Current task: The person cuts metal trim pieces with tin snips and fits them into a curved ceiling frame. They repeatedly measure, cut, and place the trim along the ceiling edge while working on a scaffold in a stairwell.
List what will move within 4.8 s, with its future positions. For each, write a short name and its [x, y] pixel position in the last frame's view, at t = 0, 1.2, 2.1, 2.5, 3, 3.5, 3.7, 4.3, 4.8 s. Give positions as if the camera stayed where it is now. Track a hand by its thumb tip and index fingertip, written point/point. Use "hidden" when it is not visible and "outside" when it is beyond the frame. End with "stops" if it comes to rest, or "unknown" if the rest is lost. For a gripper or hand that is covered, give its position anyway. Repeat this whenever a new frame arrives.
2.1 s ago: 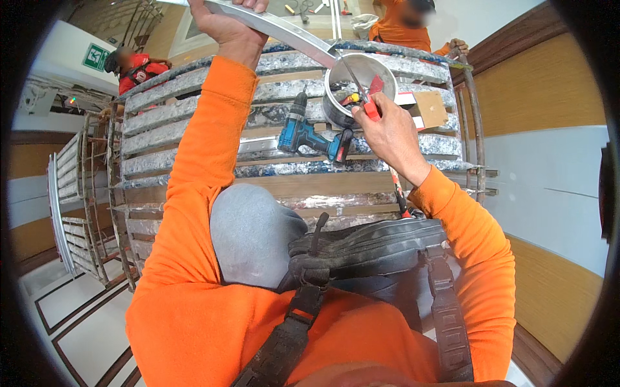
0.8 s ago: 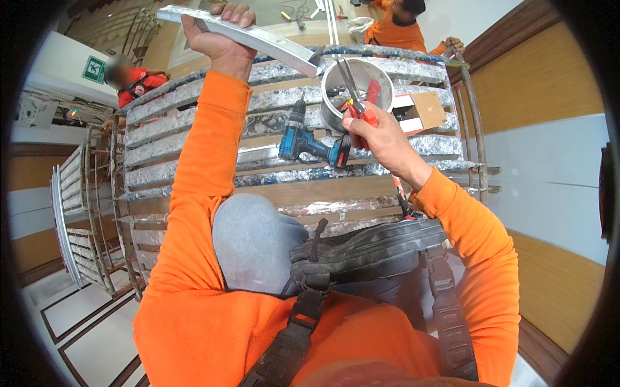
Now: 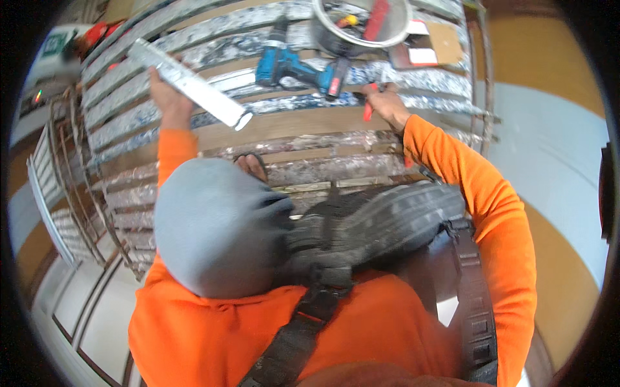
short silver metal channel piece: [190, 84] [165, 74] [174, 88] [158, 59] [393, 126] [566, 293] hidden hidden hidden
red-handled tin snips: [369, 100] [359, 78] [436, 96] [438, 85] [466, 89] stops
left hand: [150, 70]/[172, 53] [129, 66]/[145, 51] [127, 94]/[141, 78] [110, 48]/[128, 36] [332, 85]/[225, 50] [563, 317]/[558, 297] unknown
right hand: [364, 86]/[387, 91] [363, 66]/[391, 68] [429, 108]/[424, 86] [430, 104]/[432, 84] [453, 265]/[447, 260] [548, 318]/[583, 265] unknown

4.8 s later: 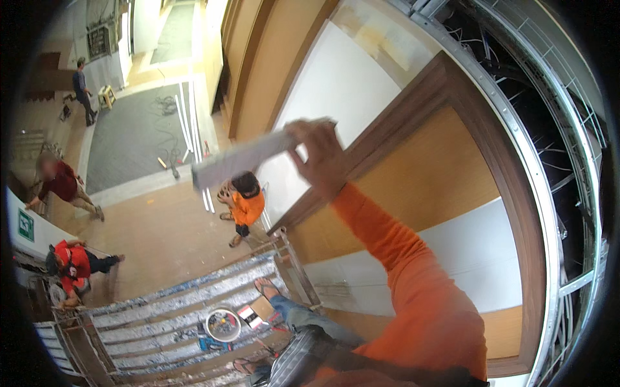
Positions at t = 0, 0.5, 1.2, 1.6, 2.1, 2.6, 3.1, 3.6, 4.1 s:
short silver metal channel piece: [260, 152] outside outside outside outside outside outside outside outside
left hand: [221, 337]/[218, 336] [205, 303]/[201, 302] [197, 298]/[192, 298] [199, 297]/[193, 297] [199, 295]/[193, 294] [201, 304]/[194, 302] outside outside outside
right hand: [293, 149]/[293, 129] [374, 4]/outside [384, 3]/outside [379, 7]/outside [384, 1]/outside [380, 4]/outside [381, 2]/outside [377, 4]/outside [375, 2]/outside

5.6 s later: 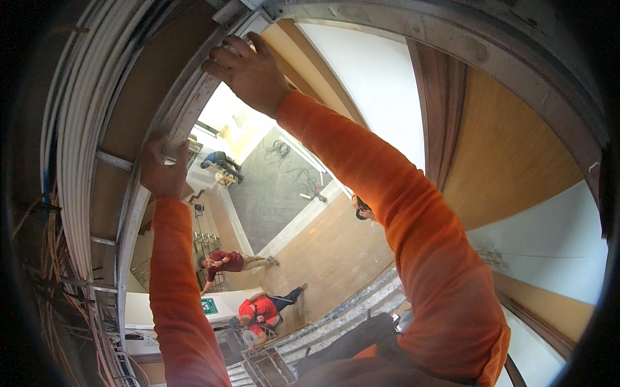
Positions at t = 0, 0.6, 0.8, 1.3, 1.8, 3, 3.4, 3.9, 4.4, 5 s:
short silver metal channel piece: [201, 92] [200, 91] [200, 90] [198, 89] [203, 84] [201, 81] [201, 81] [202, 89] [218, 156] [287, 324]
left hand: [182, 144]/[162, 137] [181, 143]/[161, 137] [181, 140]/[160, 135] [180, 136]/[158, 133] [190, 123]/[164, 110] [186, 120]/[166, 106] [186, 119]/[163, 106] [189, 123]/[168, 109] [232, 213]/[204, 199] [293, 336]/[288, 333]
right hand: [221, 74]/[206, 65] [218, 74]/[204, 66] [220, 72]/[205, 64] [228, 63]/[203, 59] [230, 63]/[206, 58] [222, 64]/[217, 59] [221, 61]/[212, 54] [224, 64]/[208, 56] [224, 182]/[208, 180] [316, 322]/[304, 321]

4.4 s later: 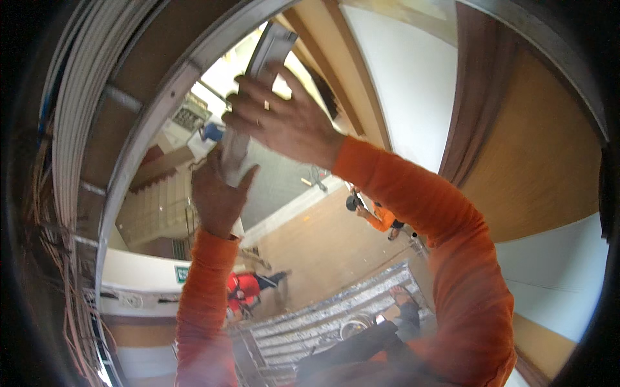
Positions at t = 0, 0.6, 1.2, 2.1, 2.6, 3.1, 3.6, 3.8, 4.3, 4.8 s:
short silver metal channel piece: [252, 97] [275, 308] outside [348, 377] [344, 370] [337, 361] stops
red-handled tin snips: hidden [406, 330] [406, 330] [410, 321] [367, 341] [347, 351] [347, 355] [347, 357] stops
left hand: [249, 167]/[220, 144] [280, 323]/[274, 319] outside [349, 377]/[345, 376] [345, 375]/[339, 372] [335, 368]/[330, 363] stops
right hand: [252, 125]/[234, 119] [310, 310]/[297, 308] [392, 320]/[394, 318] [416, 321]/[414, 311] [374, 343]/[374, 339] [355, 351]/[361, 349] [353, 355]/[359, 355] [353, 357]/[359, 357] [355, 362]/[361, 361] [357, 362]/[362, 362]

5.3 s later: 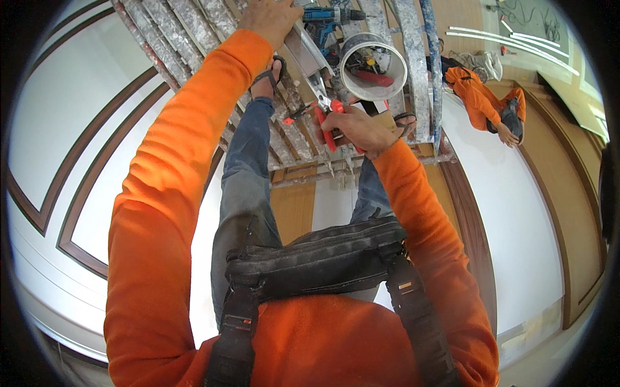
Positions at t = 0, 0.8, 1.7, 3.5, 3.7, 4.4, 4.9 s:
short silver metal channel piece: [298, 42] [299, 40] [299, 40] [289, 18] [276, 12] [312, 23] [307, 46]
red-handled tin snips: [325, 104] [325, 103] [326, 100] [343, 108] [352, 117] [444, 96] [426, 96]
left hand: [276, 24]/[287, 15] [276, 26]/[287, 15] [278, 23]/[289, 15] [288, 18]/[302, 9] [291, 28]/[309, 12] [306, 45]/[297, 33] [299, 68]/[296, 56]
right hand: [323, 121]/[319, 128] [322, 118]/[320, 125] [323, 118]/[320, 124] [328, 123]/[339, 139] [346, 127]/[344, 141] [436, 107]/[442, 101] [420, 115]/[423, 113]

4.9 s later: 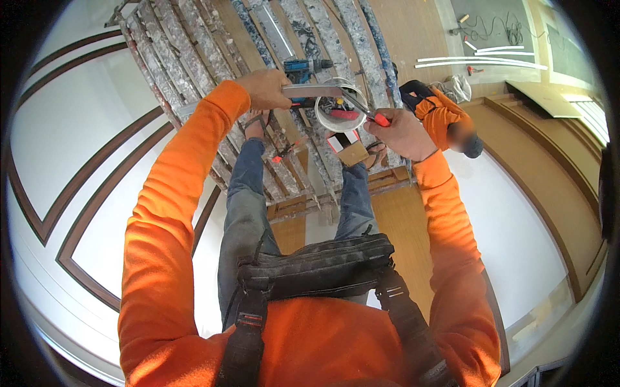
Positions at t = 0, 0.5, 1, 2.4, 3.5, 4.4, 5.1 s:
short silver metal channel piece: [288, 91] [277, 94] [300, 69] [304, 97] [300, 123] [298, 146] [295, 151]
red-handled tin snips: [371, 114] [372, 133] [407, 112] [372, 125] [352, 137] [341, 154] [342, 161]
left hand: [283, 106]/[281, 99] [285, 110]/[290, 94] [306, 83]/[292, 67] [313, 101]/[305, 84] [302, 129]/[299, 112] [297, 154]/[294, 138] [301, 170]/[299, 158]
right hand: [368, 128]/[372, 127] [371, 152]/[376, 160] [395, 110]/[384, 123] [360, 137]/[363, 142] [351, 149]/[361, 141] [341, 164]/[349, 153] [343, 167]/[347, 158]

